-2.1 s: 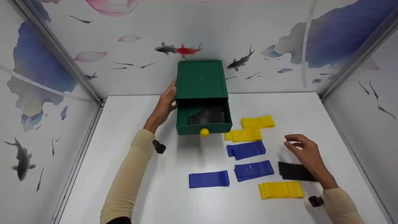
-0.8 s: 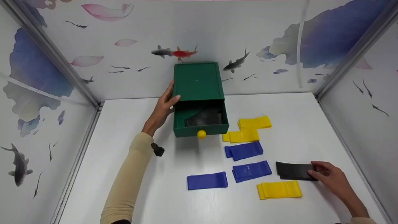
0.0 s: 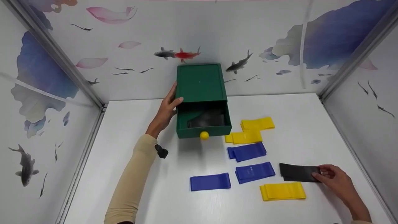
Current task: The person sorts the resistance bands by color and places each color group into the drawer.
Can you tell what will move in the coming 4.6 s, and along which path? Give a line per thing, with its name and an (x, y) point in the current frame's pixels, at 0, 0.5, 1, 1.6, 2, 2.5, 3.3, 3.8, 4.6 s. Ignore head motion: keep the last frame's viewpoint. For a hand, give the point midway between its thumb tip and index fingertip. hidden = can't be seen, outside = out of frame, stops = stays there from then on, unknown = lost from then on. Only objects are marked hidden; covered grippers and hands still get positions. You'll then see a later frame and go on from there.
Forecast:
black resistance band: (300, 172) (301, 175) (301, 175) (301, 175) (300, 175) (300, 175) (301, 175) (301, 174) (300, 157)
right hand: (317, 170) (318, 171) (318, 171) (318, 172) (317, 173) (317, 172) (318, 172) (318, 172) (315, 151)

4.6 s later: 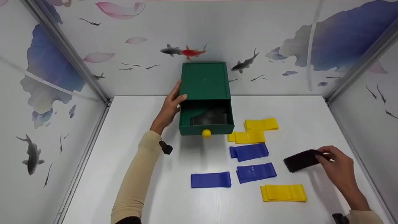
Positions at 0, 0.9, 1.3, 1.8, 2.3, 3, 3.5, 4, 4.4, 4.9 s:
black resistance band: (303, 160) (279, 120) (269, 105) (256, 96) (236, 93) (203, 105) (194, 110) (199, 112) (200, 115) (200, 115)
right hand: (318, 154) (296, 113) (284, 98) (271, 88) (249, 85) (213, 96) (201, 100) (212, 101) (212, 108) (215, 108)

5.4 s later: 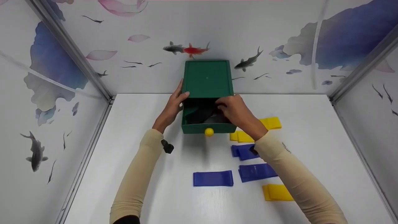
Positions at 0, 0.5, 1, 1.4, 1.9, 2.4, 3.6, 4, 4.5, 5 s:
green drawer with yellow knob: (208, 121) (208, 121) (208, 121) (208, 121) (208, 121) (208, 121) (207, 112) (208, 109) (208, 104) (208, 103)
right hand: (219, 105) (230, 108) (230, 125) (222, 139) (216, 143) (211, 139) (208, 126) (208, 118) (209, 112) (208, 109)

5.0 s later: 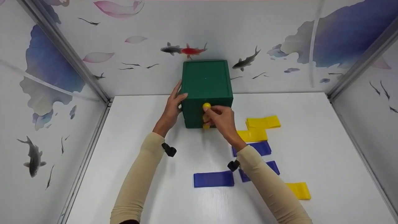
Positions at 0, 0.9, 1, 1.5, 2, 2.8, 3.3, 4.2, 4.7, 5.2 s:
green drawer with yellow knob: (200, 116) (200, 116) (200, 116) (206, 116) (206, 116) (207, 122) (207, 128) (206, 132) stops
right hand: (207, 109) (211, 114) (212, 116) (210, 120) (208, 119) (209, 130) (209, 143) (208, 152) (209, 151) (216, 160)

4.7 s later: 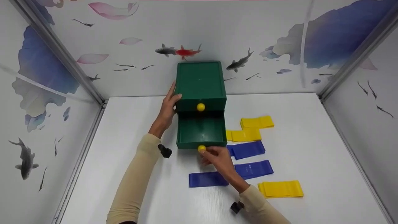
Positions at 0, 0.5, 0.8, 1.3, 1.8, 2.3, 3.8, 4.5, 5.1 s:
blue resistance band: (208, 179) (208, 179) (208, 179) (208, 179) (208, 179) (208, 178) (202, 155) (190, 135) (194, 123)
right hand: (204, 151) (211, 160) (217, 165) (227, 172) (226, 175) (225, 174) (213, 149) (201, 123) (206, 114)

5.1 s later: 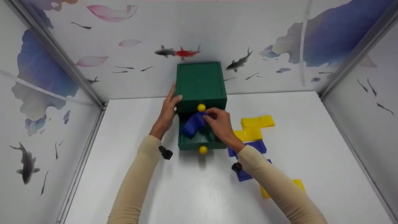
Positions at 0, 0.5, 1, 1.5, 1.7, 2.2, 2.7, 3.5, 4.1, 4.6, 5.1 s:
blue resistance band: (195, 124) (197, 124) (200, 126) stops
blue resistance band: (255, 147) (255, 147) (255, 147) (255, 147) (255, 147) (255, 147) (255, 147) (251, 150) (251, 149) (247, 149) (247, 146)
right hand: (207, 115) (210, 115) (216, 118) (233, 116) (240, 118) (251, 128) (262, 138) (264, 143) (261, 147) (259, 144) (261, 139)

